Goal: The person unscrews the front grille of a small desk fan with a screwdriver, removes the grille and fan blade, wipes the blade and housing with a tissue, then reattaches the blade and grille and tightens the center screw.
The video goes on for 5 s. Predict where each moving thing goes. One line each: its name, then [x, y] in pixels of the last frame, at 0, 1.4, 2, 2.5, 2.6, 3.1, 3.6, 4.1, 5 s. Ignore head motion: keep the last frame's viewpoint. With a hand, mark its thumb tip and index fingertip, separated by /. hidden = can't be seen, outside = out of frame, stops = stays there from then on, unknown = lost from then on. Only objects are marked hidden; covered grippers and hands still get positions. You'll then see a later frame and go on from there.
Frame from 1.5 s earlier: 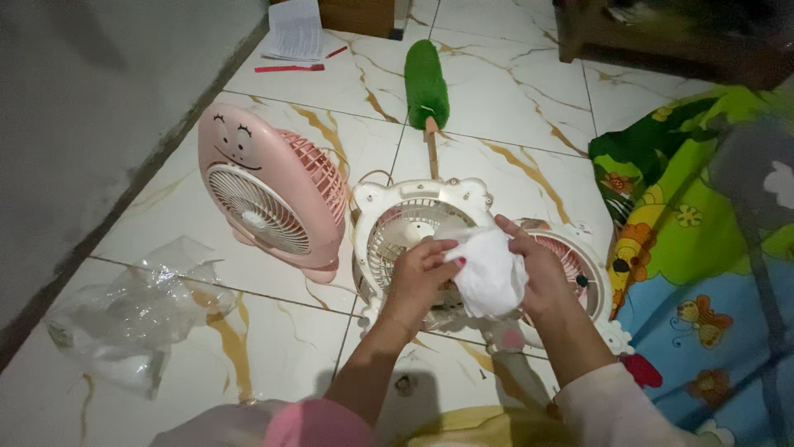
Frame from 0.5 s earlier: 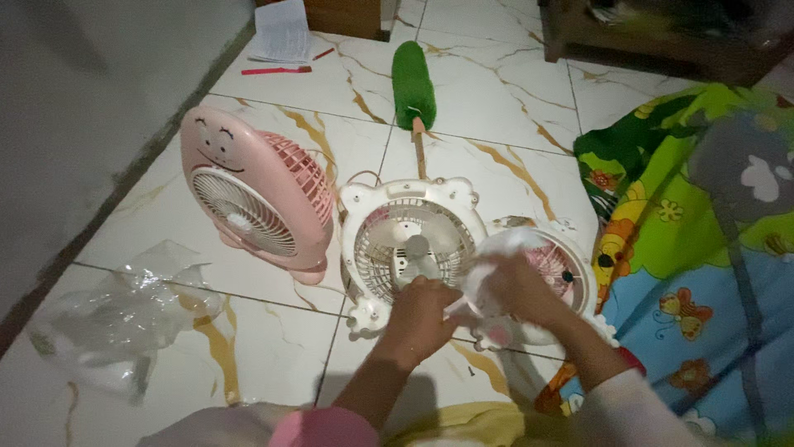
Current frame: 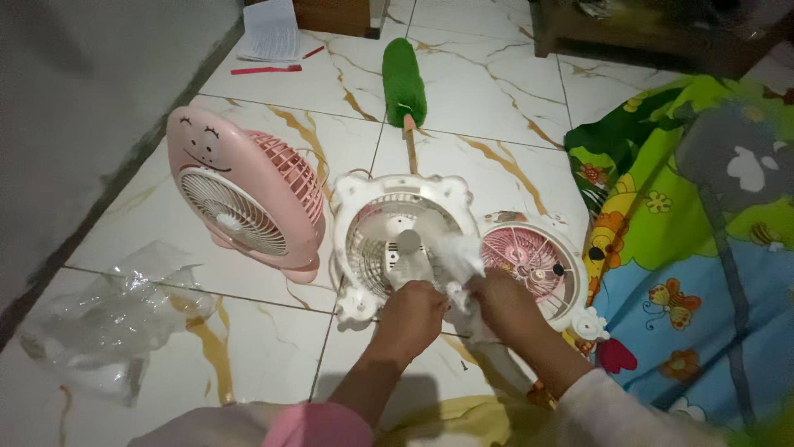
white tissue: [457, 263] [483, 280] [539, 274] [546, 331] [536, 344] [513, 349] [505, 351] [543, 358] [535, 342]
white cat-shaped front grille: [527, 273] [527, 273] [527, 273] [527, 273] [527, 273] [524, 268] [526, 267] [579, 261] [465, 212]
left hand: [445, 307]/[442, 308] [445, 294]/[446, 294] [453, 293]/[449, 269] [505, 316]/[508, 295] [506, 318]/[510, 299] [482, 304]/[469, 267] [485, 308]/[456, 268] [503, 285]/[479, 245] [394, 236]/[374, 210]
right hand: [481, 295]/[471, 287] [491, 303]/[480, 293] [564, 245]/[556, 264] [527, 296]/[535, 284] [510, 306]/[523, 300] [523, 279]/[543, 266] [545, 283]/[571, 266] [610, 282]/[619, 265] [506, 241]/[531, 220]

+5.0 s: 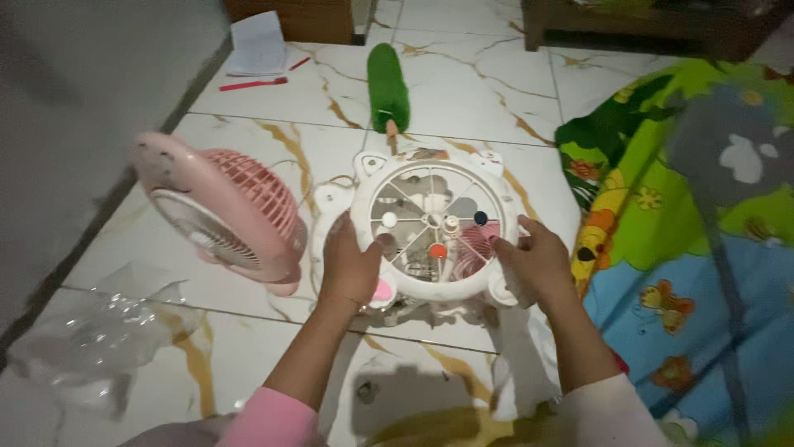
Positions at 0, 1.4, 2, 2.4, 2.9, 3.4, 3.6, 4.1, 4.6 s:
white tissue: [526, 348] [506, 316] [497, 372] [487, 388] [476, 323] [463, 342] stops
white cat-shaped front grille: [434, 221] [389, 241] stops
left hand: [378, 245]/[358, 220] [348, 262]/[328, 245] [344, 280]/[350, 293] [356, 297]/[355, 294] [352, 294]/[349, 290] [356, 292]/[360, 293] [354, 292]/[360, 293] [374, 291]/[381, 292] [393, 283]/[396, 290]
right hand: [494, 244]/[521, 221] [454, 253]/[473, 239] [473, 283]/[470, 293] [462, 282]/[462, 292] [461, 279]/[457, 288] [459, 278]/[453, 286] [464, 279]/[451, 289] [462, 285]/[454, 290] [459, 284]/[452, 285]

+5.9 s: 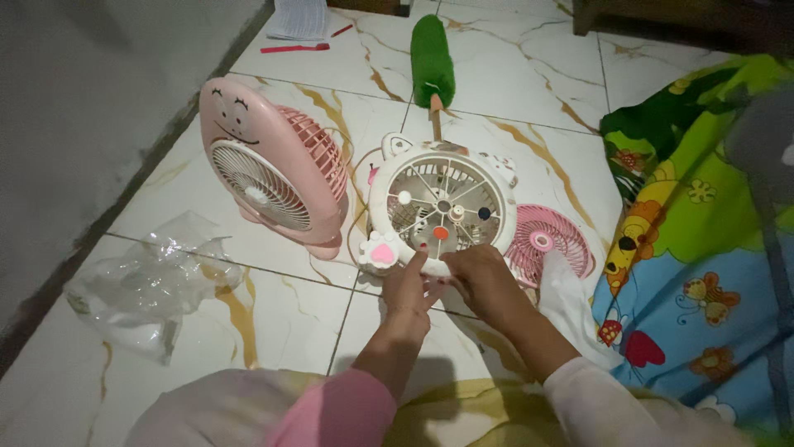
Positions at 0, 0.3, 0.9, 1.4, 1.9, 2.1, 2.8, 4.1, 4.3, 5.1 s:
white cat-shaped front grille: [443, 206] [442, 205] [437, 201] [437, 199] [438, 197] [438, 198] [441, 203] [445, 232] stops
small white center knob: [458, 211] [458, 211] [458, 211] [458, 211] [458, 211] [458, 211] [458, 211] [460, 228] [460, 227] [452, 227]
left hand: [422, 252]/[422, 262] [422, 247]/[426, 257] [415, 245]/[417, 254] [417, 244]/[415, 250] [419, 242]/[420, 256] [413, 244]/[407, 252] [380, 240]/[380, 255] [442, 249]/[431, 232] stops
right hand: [445, 282]/[442, 265] [441, 282]/[438, 261] [490, 259]/[478, 271] [485, 260]/[474, 265] [484, 252]/[477, 253] [482, 256]/[475, 254] [489, 257]/[476, 265] [455, 246]/[466, 230] [454, 245]/[458, 228] [462, 244]/[457, 229]

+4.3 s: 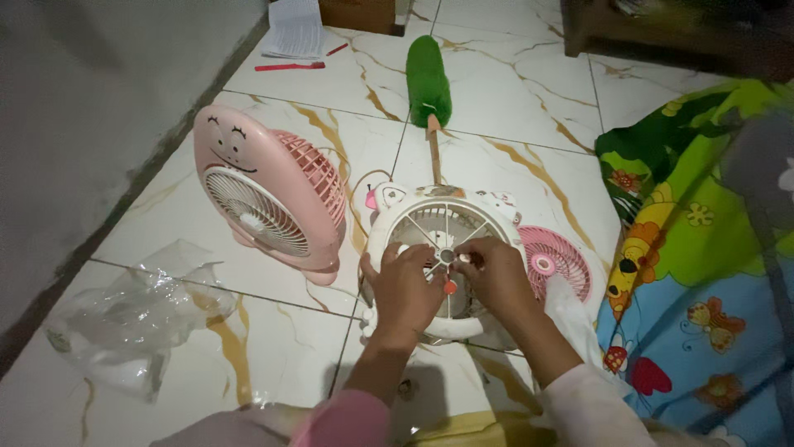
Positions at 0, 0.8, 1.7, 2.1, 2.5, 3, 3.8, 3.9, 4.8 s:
white cat-shaped front grille: [447, 256] [445, 257] [444, 259] [443, 261] [431, 246] stops
round pink grille: [545, 264] [545, 264] [545, 264] [545, 264] [545, 264] [533, 263] [554, 249] [556, 248] [544, 231]
small white center knob: [464, 257] [454, 256] [445, 252] [440, 247] [436, 242] stops
left hand: [442, 275]/[433, 256] [445, 275]/[434, 256] [440, 274]/[436, 258] [482, 269]/[483, 246] [541, 294]/[538, 268] [494, 295]/[470, 286] [487, 293]/[485, 289] [487, 297]/[486, 282] [502, 257]/[510, 251]
right hand: [454, 269]/[458, 251] [462, 267]/[456, 251] [446, 251]/[444, 247] [528, 286]/[528, 277] [570, 297]/[569, 297] [530, 299]/[531, 283] [513, 300]/[513, 295] [513, 300]/[513, 294] [527, 272]/[542, 244]

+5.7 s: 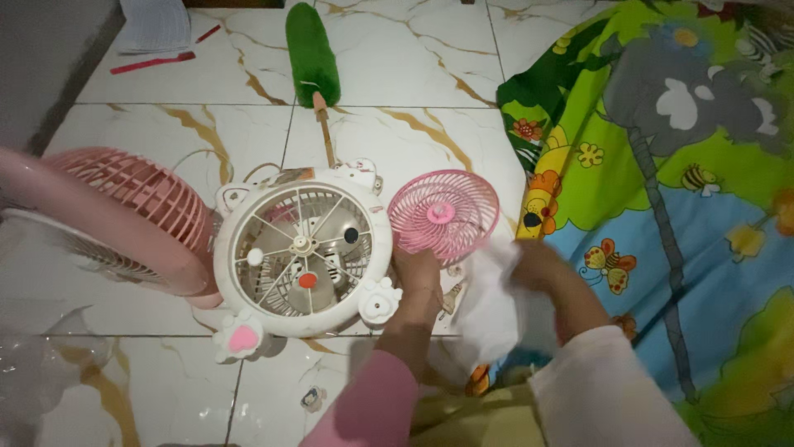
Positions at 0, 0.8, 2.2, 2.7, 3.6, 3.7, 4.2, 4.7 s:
white tissue: [496, 304] [503, 287] stops
white cat-shaped front grille: [303, 246] [303, 246] [303, 246] [303, 246] [303, 246] [303, 246] [326, 277] [333, 275]
yellow-handled screwdriver: hidden hidden [389, 321] [402, 280] [433, 186] [434, 179] [410, 181] [414, 182]
left hand: [428, 252]/[392, 229] [431, 273]/[425, 248] [375, 280]/[373, 268] [372, 284]/[370, 271] [384, 312]/[392, 304] [398, 312]/[399, 307] [333, 262]/[332, 254] [348, 264]/[344, 252]
right hand: [510, 276]/[516, 237] [475, 241]/[477, 245] [403, 344]/[384, 327] [402, 312]/[405, 302] [418, 267]/[418, 259] [408, 262]/[405, 254] [381, 242]/[376, 237] [380, 230]/[375, 227]

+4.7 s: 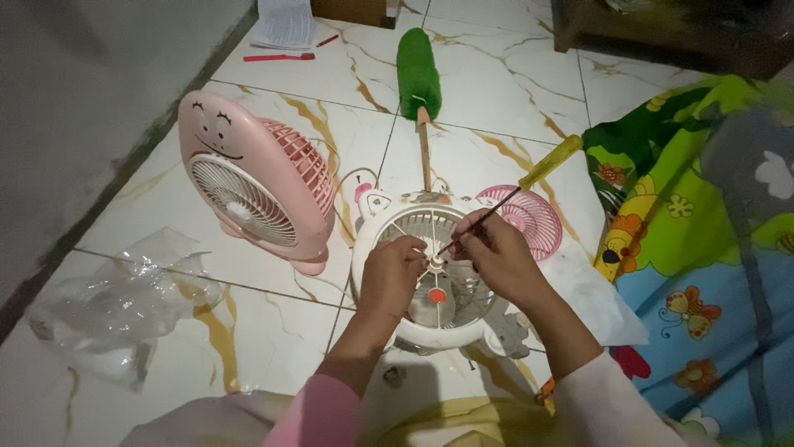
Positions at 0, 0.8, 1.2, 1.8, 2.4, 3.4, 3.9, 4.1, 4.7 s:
yellow-handled screwdriver: [506, 199] [507, 200] [498, 203] [478, 205] [476, 209] [464, 210] [460, 199] [455, 199] [454, 204]
left hand: [426, 262]/[423, 249] [424, 268]/[427, 260] [424, 263]/[424, 245] [422, 263]/[422, 236] [423, 262]/[424, 237] [428, 263]/[416, 229] [429, 251]/[432, 239] stops
right hand: [464, 236]/[460, 233] [465, 238]/[462, 234] [463, 238]/[459, 234] [450, 241]/[446, 236] [451, 242]/[445, 238] [445, 244]/[440, 241] [436, 231]/[445, 223] [455, 205]/[453, 153] [454, 185]/[470, 178]

